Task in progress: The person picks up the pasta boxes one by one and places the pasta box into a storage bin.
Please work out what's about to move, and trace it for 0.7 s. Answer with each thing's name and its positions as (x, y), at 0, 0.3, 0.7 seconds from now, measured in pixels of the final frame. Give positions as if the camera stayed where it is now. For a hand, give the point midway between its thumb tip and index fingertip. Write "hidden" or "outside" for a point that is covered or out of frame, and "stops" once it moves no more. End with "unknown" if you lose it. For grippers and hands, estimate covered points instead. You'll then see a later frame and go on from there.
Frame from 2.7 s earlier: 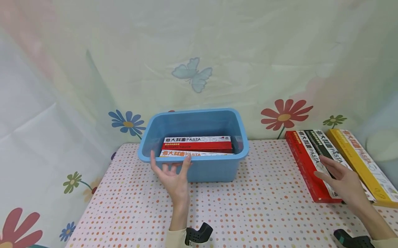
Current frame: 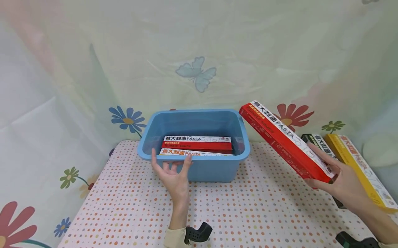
red and white pasta box: (286, 141) (246, 128) (209, 132)
right hand: (315, 161) (280, 142) (241, 134)

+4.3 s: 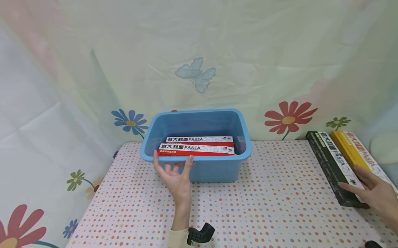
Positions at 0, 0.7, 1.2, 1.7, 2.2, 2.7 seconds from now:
black and white pasta box: (338, 168) (335, 167) (334, 167) (321, 161) (274, 129) hidden
right hand: (362, 172) (358, 185) (361, 188) (350, 176) (305, 141) unknown

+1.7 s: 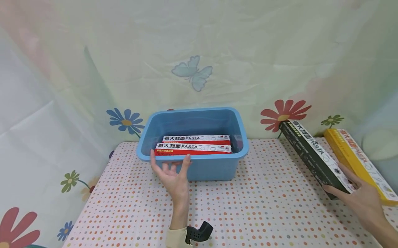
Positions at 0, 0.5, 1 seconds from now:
black and white pasta box: (316, 158) (271, 127) hidden
right hand: (344, 173) (301, 139) unknown

